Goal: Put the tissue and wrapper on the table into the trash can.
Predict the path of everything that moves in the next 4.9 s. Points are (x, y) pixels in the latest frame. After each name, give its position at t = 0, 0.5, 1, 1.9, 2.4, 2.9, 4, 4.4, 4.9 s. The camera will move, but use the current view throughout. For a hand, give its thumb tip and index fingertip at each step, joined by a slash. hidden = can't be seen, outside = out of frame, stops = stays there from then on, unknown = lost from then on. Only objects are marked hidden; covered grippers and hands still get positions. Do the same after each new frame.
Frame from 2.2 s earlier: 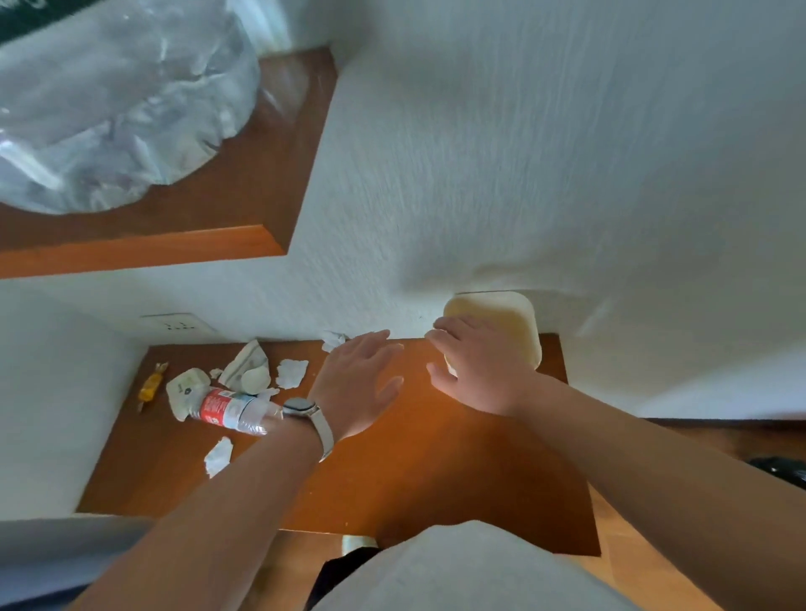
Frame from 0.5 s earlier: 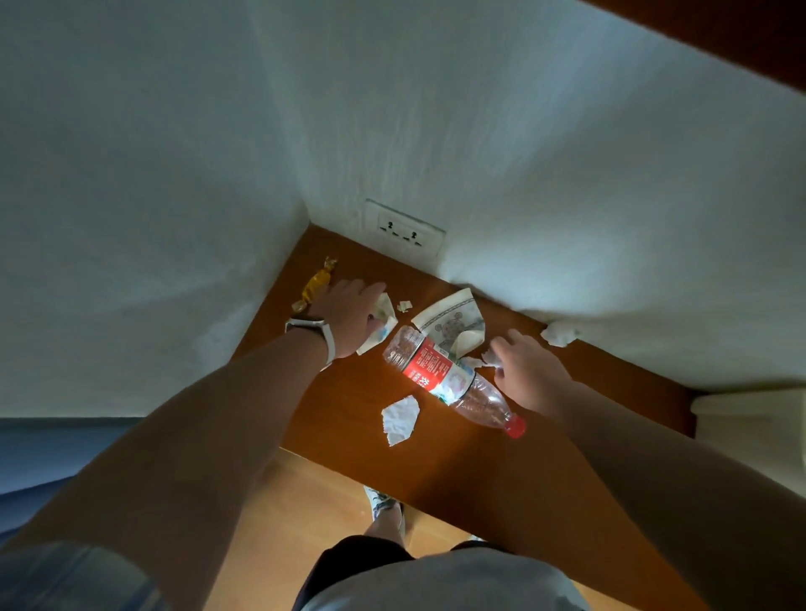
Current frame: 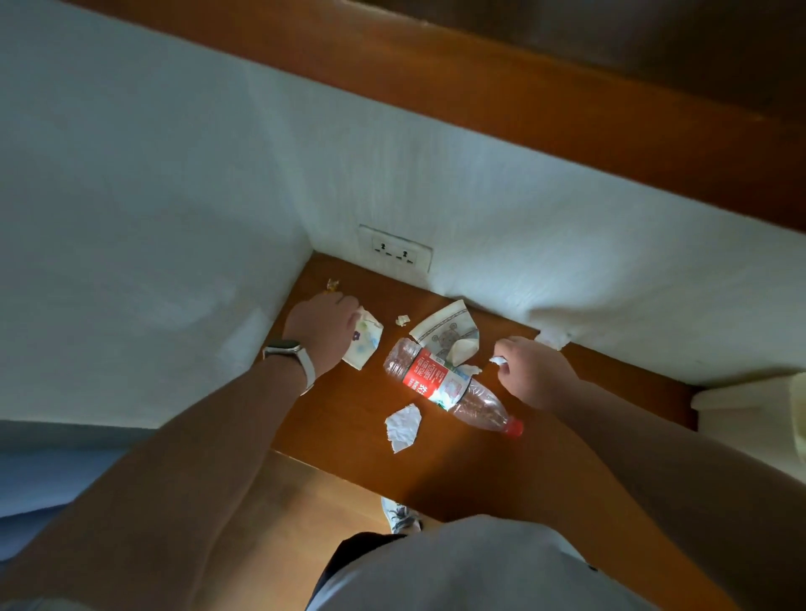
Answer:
flattened flower-print paper cup: (364, 339) (481, 330) (748, 403) outside outside stops
white tissue piece: (499, 360) (578, 350) outside outside hidden hidden hidden hidden hidden
flat white tissue piece: (403, 427) (403, 427) (403, 427) (403, 427) (403, 427) (403, 427) (408, 424) (449, 423) (510, 422)
left hand: (356, 306)/(353, 304) (472, 292)/(462, 292) (753, 361)/(732, 359) outside outside (659, 441)/(667, 402) (402, 454)/(411, 415) (419, 449)/(427, 446) (525, 418)/(518, 418)
right hand: (505, 366)/(503, 363) (598, 354)/(590, 352) outside outside outside (768, 448)/(746, 412) (543, 368)/(537, 353) (550, 385)/(541, 384) (621, 404)/(619, 410)

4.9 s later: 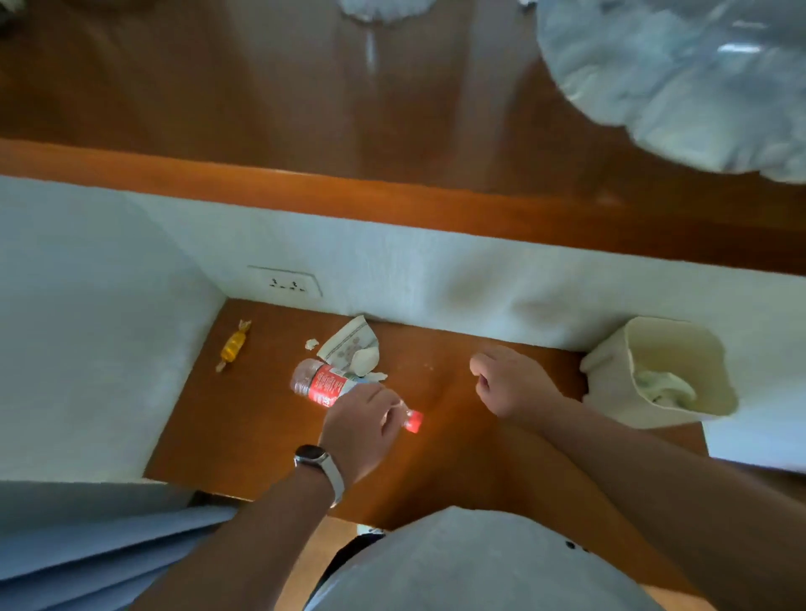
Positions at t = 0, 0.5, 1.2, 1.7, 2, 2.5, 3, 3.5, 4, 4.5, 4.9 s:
flat white tissue piece: (390, 413) (589, 374) hidden hidden hidden hidden hidden hidden hidden hidden hidden
yellow candy wrapper: (233, 345) (233, 345) (233, 345) (233, 345) (233, 345) (233, 345) (233, 345) (243, 345) (287, 324) (420, 333) (571, 349)
crushed gray-print paper cup: (353, 346) (353, 346) (353, 346) (353, 346) (353, 346) (353, 346) (353, 346) (363, 348) (387, 329) (503, 346) (644, 357)
left hand: (397, 406)/(395, 407) (590, 372)/(591, 373) (667, 366)/(659, 330) (508, 381)/(493, 341) (399, 382)/(382, 352) (271, 382)/(264, 358) (229, 357)/(223, 340) (237, 350)/(238, 355) (286, 328)/(288, 333) (421, 338)/(418, 347) (575, 357)/(567, 360)
right hand: (485, 376)/(485, 381) (665, 370)/(657, 365) (694, 351)/(682, 335) (564, 371)/(554, 337) (470, 370)/(464, 337) (356, 375)/(358, 350) (343, 370)/(342, 348) (365, 370)/(362, 354) (386, 353)/(382, 337) (501, 380)/(497, 346) (644, 401)/(638, 371)

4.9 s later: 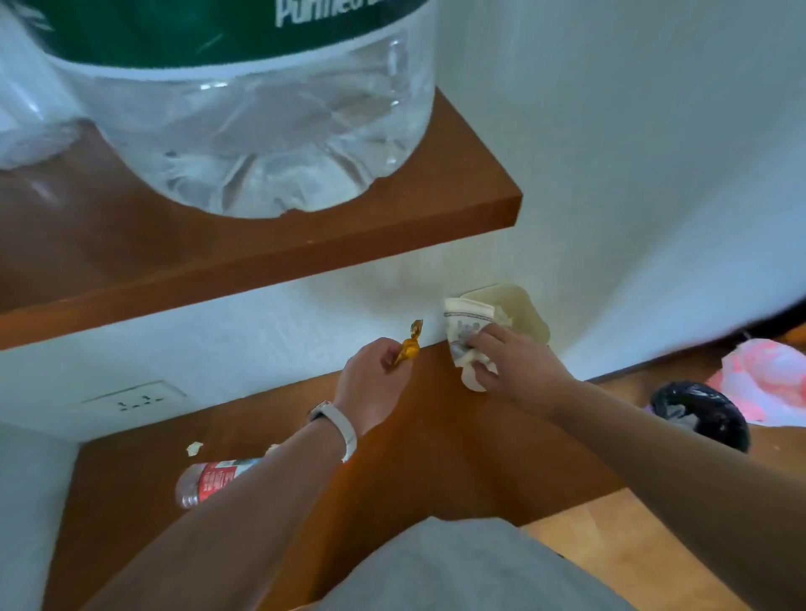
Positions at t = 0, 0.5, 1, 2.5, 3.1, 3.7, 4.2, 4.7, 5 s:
yellow candy wrapper: (408, 348) (473, 289) (490, 322) hidden hidden hidden hidden hidden hidden
crushed gray-print paper cup: (469, 329) (508, 309) (496, 326) hidden (481, 319) stops
tiny crumpled paper scrap: (194, 448) (194, 448) (194, 448) (194, 448) (194, 448) (194, 448) (186, 455) (164, 484) (182, 462)
small white tissue scrap: (272, 448) (272, 448) (272, 448) (272, 448) (272, 448) (272, 448) (277, 453) (293, 459) (304, 441)
left hand: (411, 353)/(409, 358) (477, 298)/(470, 294) (496, 331)/(487, 315) (434, 367)/(421, 337) (283, 441)/(272, 410) (168, 451)/(172, 424) (175, 475)/(187, 454) (159, 487)/(159, 478) (180, 464)/(182, 459)
right hand: (475, 365)/(465, 342) (528, 338)/(511, 318) (522, 344)/(508, 335) (470, 345)/(459, 331) (348, 408)/(342, 385) (281, 434)/(265, 417) (285, 454)/(263, 451) (298, 449)/(301, 450) (312, 433)/(313, 436)

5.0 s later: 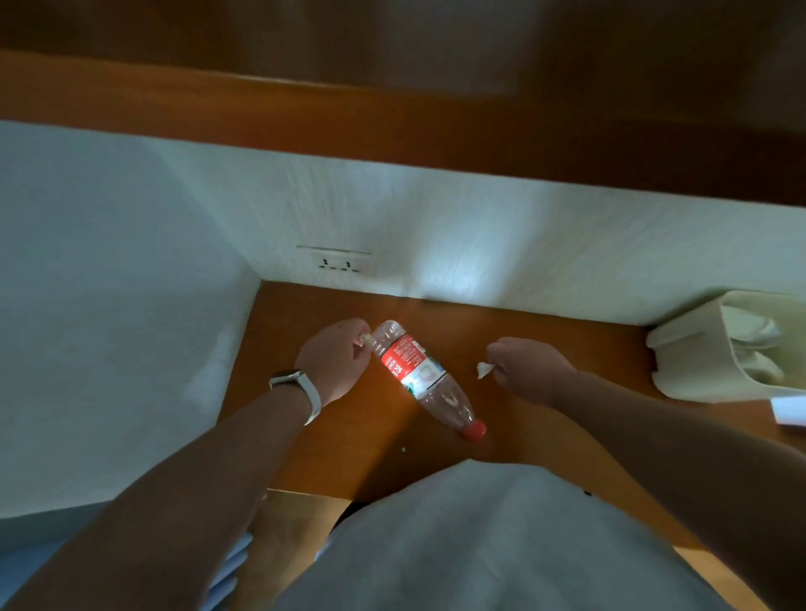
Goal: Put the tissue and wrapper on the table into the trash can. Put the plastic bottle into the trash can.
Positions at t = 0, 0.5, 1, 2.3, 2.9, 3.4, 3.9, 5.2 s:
tiny crumpled paper scrap: (365, 339) (505, 333) (716, 337) hidden hidden hidden hidden hidden
small white tissue scrap: (485, 369) (584, 361) (765, 361) hidden hidden hidden hidden hidden
clear plastic bottle with red cap and label: (424, 378) (424, 378) (424, 378) (424, 378) (424, 378) (424, 370) (429, 376) (711, 354)
left hand: (369, 341)/(369, 336) (511, 340)/(510, 333) (738, 339)/(727, 326) (684, 372)/(682, 326) (447, 388)/(454, 349) (404, 390)/(426, 353) (414, 397)/(420, 358) (764, 406)/(742, 346)
right hand: (497, 365)/(495, 368) (600, 362)/(598, 369) (788, 369)/(783, 368) (764, 373)/(739, 337) (594, 383)/(573, 340) (484, 386)/(483, 349) (497, 363)/(506, 354) (689, 393)/(648, 396)

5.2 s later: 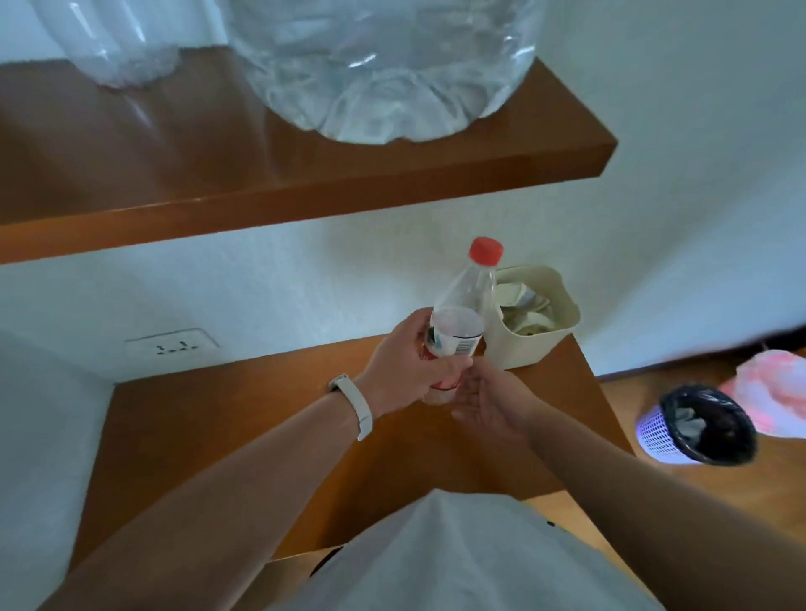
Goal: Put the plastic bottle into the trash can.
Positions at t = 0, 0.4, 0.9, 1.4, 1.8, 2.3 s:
clear plastic bottle with red cap and label: (457, 326) (545, 272) (556, 261) (571, 262) (547, 269) (559, 270)
left hand: (472, 354)/(452, 315) (565, 297)/(546, 261) (584, 277)/(551, 253) (587, 283)/(562, 258) (563, 286)/(537, 266) (573, 292)/(536, 271)
right hand: (463, 362)/(443, 375) (557, 308)/(539, 315) (587, 287)/(570, 300) (590, 276)/(575, 277) (565, 279)/(552, 279) (572, 286)/(568, 278)

